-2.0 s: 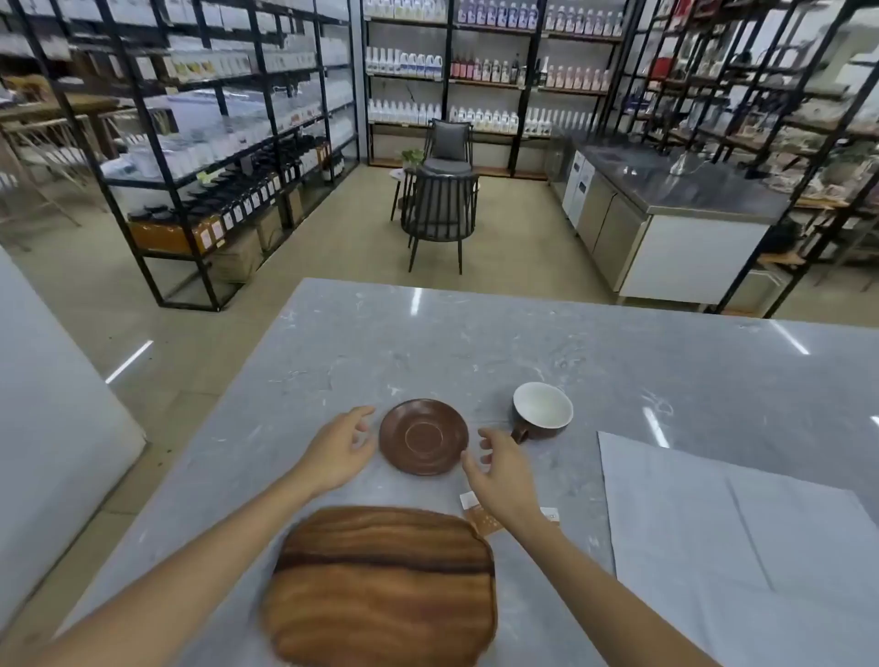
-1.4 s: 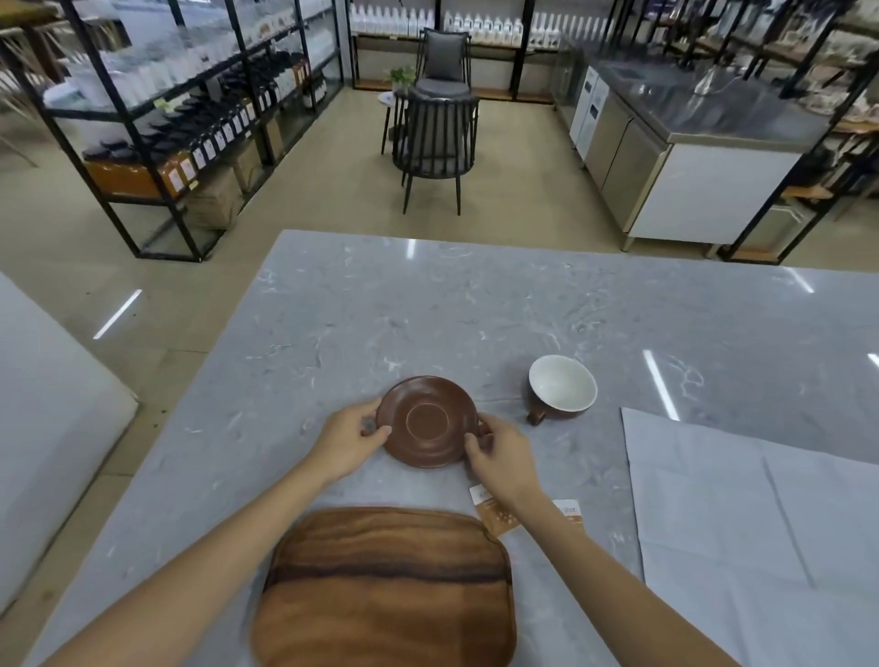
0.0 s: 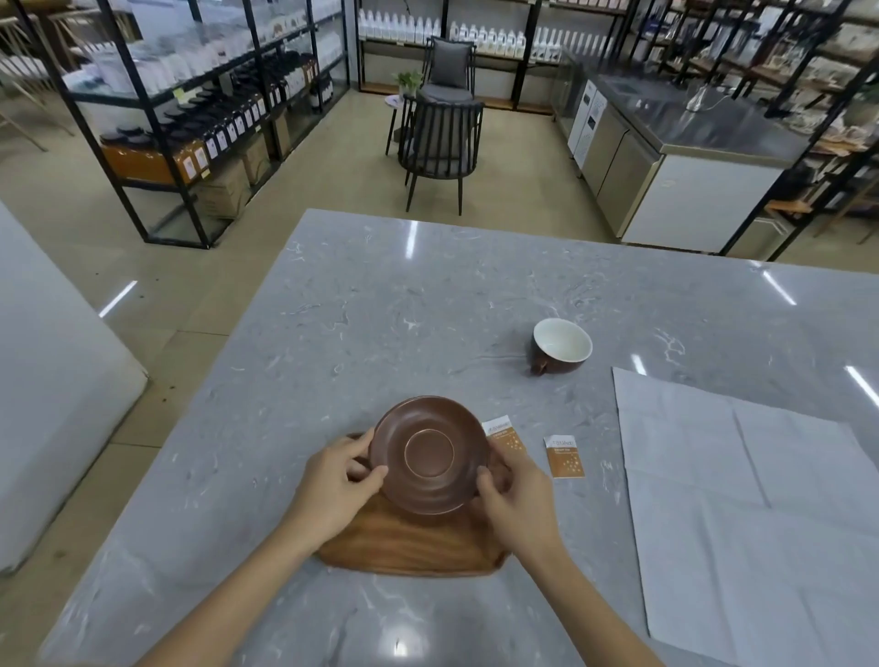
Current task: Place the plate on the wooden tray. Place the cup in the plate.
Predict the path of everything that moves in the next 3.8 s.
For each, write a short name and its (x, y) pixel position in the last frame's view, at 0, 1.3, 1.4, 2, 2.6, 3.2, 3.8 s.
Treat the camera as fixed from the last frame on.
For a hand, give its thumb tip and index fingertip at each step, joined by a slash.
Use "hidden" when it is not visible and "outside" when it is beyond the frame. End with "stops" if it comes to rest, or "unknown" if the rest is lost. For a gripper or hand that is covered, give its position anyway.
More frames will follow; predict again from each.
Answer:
brown saucer: (429, 454) (426, 491) (427, 492) (424, 493) (426, 493) (421, 504) (421, 504)
left hand: (383, 469)/(374, 425) (379, 507)/(371, 461) (378, 506)/(370, 461) (378, 509)/(368, 462) (391, 461)/(381, 434) (487, 372)/(494, 339) (528, 354)/(543, 322)
right hand: (485, 472)/(468, 444) (481, 510)/(480, 473) (480, 512)/(479, 474) (478, 510)/(477, 474) (486, 497)/(487, 477) (570, 409)/(567, 400) (544, 370)/(542, 371)

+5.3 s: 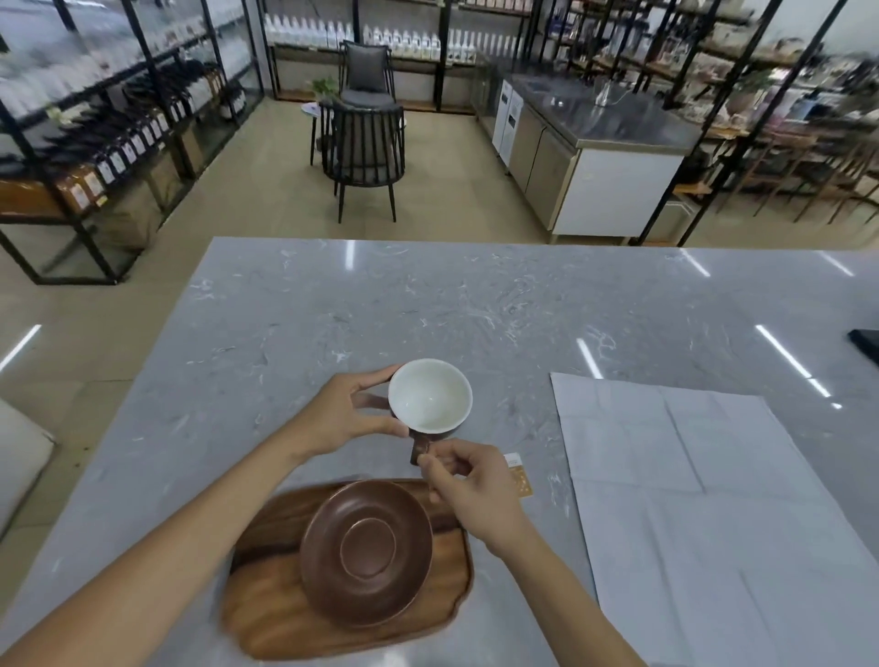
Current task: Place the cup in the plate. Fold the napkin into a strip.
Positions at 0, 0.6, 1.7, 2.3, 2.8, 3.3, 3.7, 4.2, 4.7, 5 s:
brown cup with white interior: (430, 400) (386, 512) (362, 544) (366, 543) (365, 543) (371, 548) stops
white cloth napkin: (711, 516) (711, 516) (711, 516) (711, 516) (711, 516) (711, 516) (711, 516) (708, 509) (710, 520) (704, 437)
left hand: (409, 438)/(415, 368) (368, 564)/(361, 469) (339, 595)/(332, 505) (341, 592)/(328, 508) (341, 592)/(328, 510) (343, 589)/(360, 559) (531, 663)/(543, 656) outside/(661, 631) outside (692, 422)/(714, 427)
right hand: (424, 457)/(423, 469) (392, 588)/(389, 601) (386, 609)/(380, 626) (401, 578)/(412, 508) (404, 577)/(411, 507) (475, 590)/(457, 584) (645, 665)/(635, 631) outside/(850, 647) outside outside

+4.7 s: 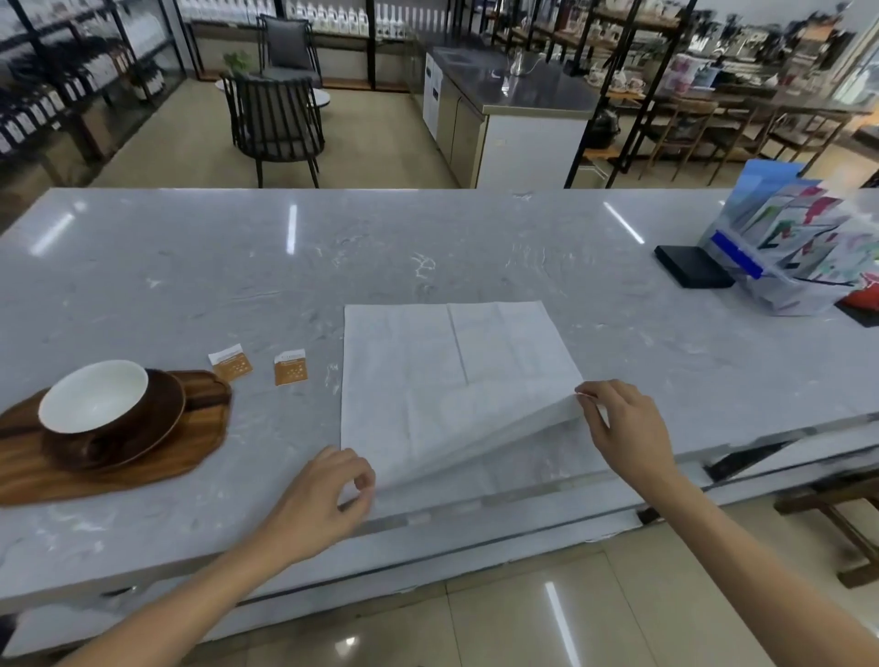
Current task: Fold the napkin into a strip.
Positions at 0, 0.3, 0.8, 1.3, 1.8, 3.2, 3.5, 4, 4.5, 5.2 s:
white cloth napkin: (460, 388) (462, 321) (454, 206) (454, 254) (449, 336) (441, 376) (444, 326) (453, 202) (436, 379) (446, 421)
left hand: (368, 493)/(368, 499) (349, 269)/(354, 267) (283, 54)/(269, 38) outside (310, 206)/(308, 205) (313, 405)/(320, 400) (302, 225)/(303, 221) (270, 68)/(271, 54) (257, 388)/(268, 376) (328, 355)/(324, 350)
right hand: (588, 401)/(585, 394) (613, 284)/(604, 275) (709, 99)/(698, 106) (740, 15)/(728, 23) (594, 197)/(593, 206) (574, 372)/(571, 371) (607, 227)/(601, 231) (687, 99)/(678, 103) (634, 380)/(627, 385) (577, 368)/(577, 364)

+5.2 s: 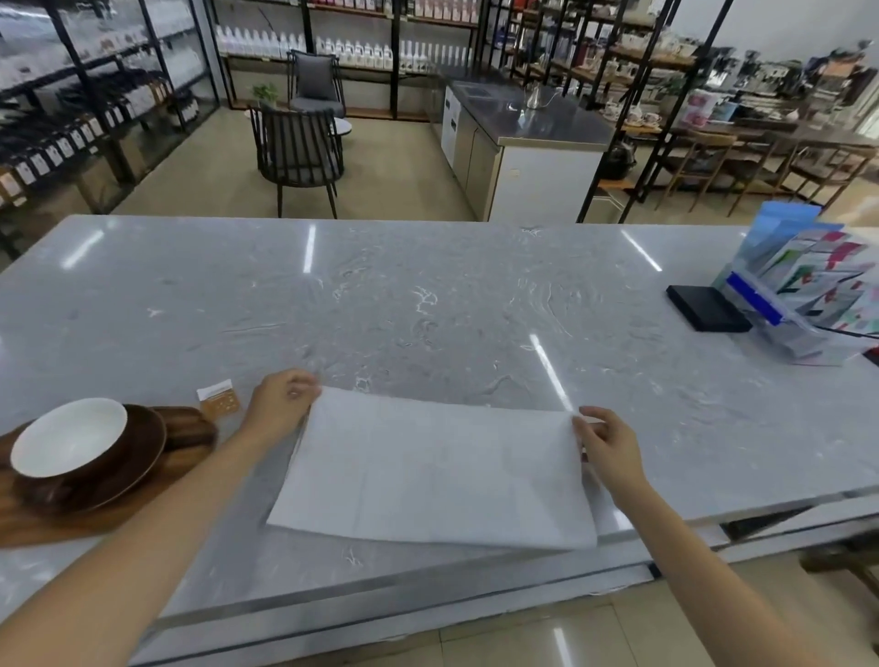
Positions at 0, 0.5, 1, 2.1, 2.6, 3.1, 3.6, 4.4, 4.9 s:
white cloth napkin: (437, 468) (433, 478) (421, 478) (420, 481) (413, 484) (421, 484) (417, 464) (467, 433) (445, 259)
left hand: (316, 395)/(313, 389) (298, 496)/(291, 477) (273, 504)/(266, 519) (295, 433)/(281, 429) (364, 517)/(365, 475) (325, 500)/(320, 473) (537, 506)/(591, 505) (471, 299)/(474, 301) (396, 137)/(406, 121)
right hand: (577, 419)/(578, 414) (582, 515)/(590, 501) (569, 476)/(574, 467) (541, 422)/(551, 425) (444, 504)/(455, 460) (558, 527)/(591, 508) (570, 525)/(588, 519) (594, 356)/(588, 345) (548, 144)/(549, 141)

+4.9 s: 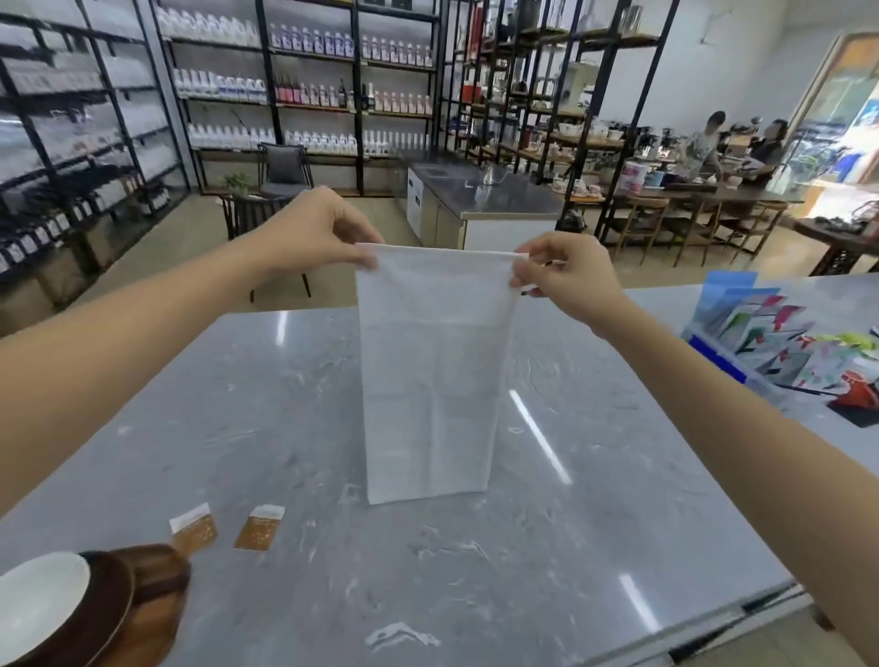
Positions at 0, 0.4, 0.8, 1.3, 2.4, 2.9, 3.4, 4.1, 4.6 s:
white cloth napkin: (433, 374) (431, 367) (421, 621) (426, 589) (418, 577) (416, 583) (417, 584) (435, 616) (409, 636)
left hand: (379, 267)/(388, 253) (364, 317)/(374, 309) outside (353, 528)/(355, 510) (368, 535)/(361, 502) (405, 633)/(395, 578) outside/(430, 648) outside outside
right hand: (519, 263)/(519, 259) (529, 328)/(530, 326) outside (507, 518)/(503, 503) (473, 513)/(481, 495) (457, 586)/(468, 535) (495, 645)/(482, 597) outside (509, 657)/(499, 643)

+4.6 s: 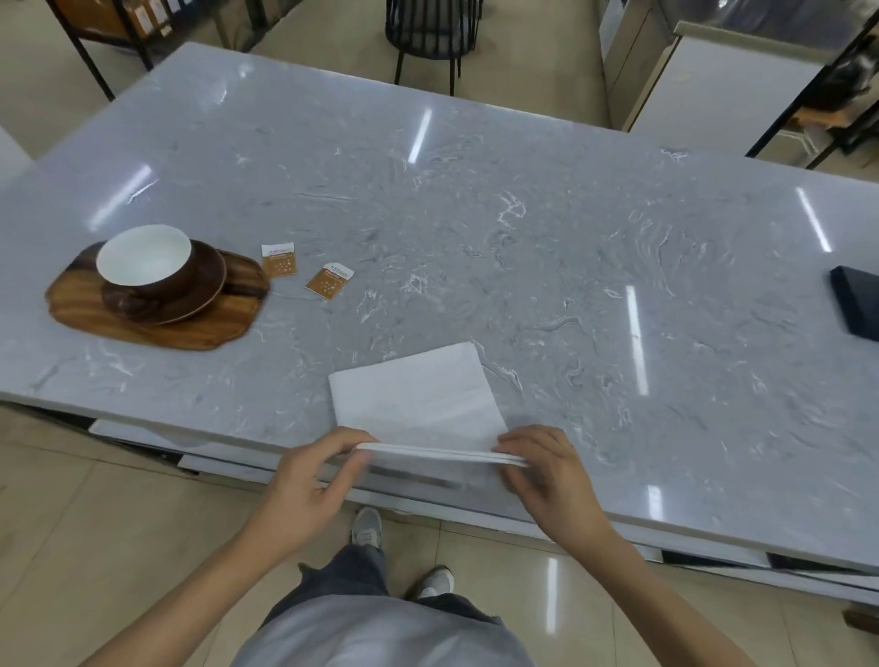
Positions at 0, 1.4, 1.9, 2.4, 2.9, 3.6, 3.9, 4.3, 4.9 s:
white cloth napkin: (419, 406) (399, 397) (403, 395) (423, 357) (426, 354) (402, 360) (407, 359) stops
left hand: (366, 454)/(379, 447) (332, 381)/(322, 372) (369, 402)/(368, 359) (396, 422)/(415, 392) (359, 402)/(381, 388) (363, 384)/(376, 375) (382, 343)/(387, 331) (392, 350)/(393, 327) (405, 354)/(416, 319)
right hand: (504, 466)/(498, 452) (475, 386)/(491, 357) (441, 384)/(451, 343) (432, 321)/(411, 292) (417, 433)/(423, 422) (422, 422)/(425, 389) (436, 387)/(431, 401) (442, 383)/(444, 385) (422, 364)/(441, 331)

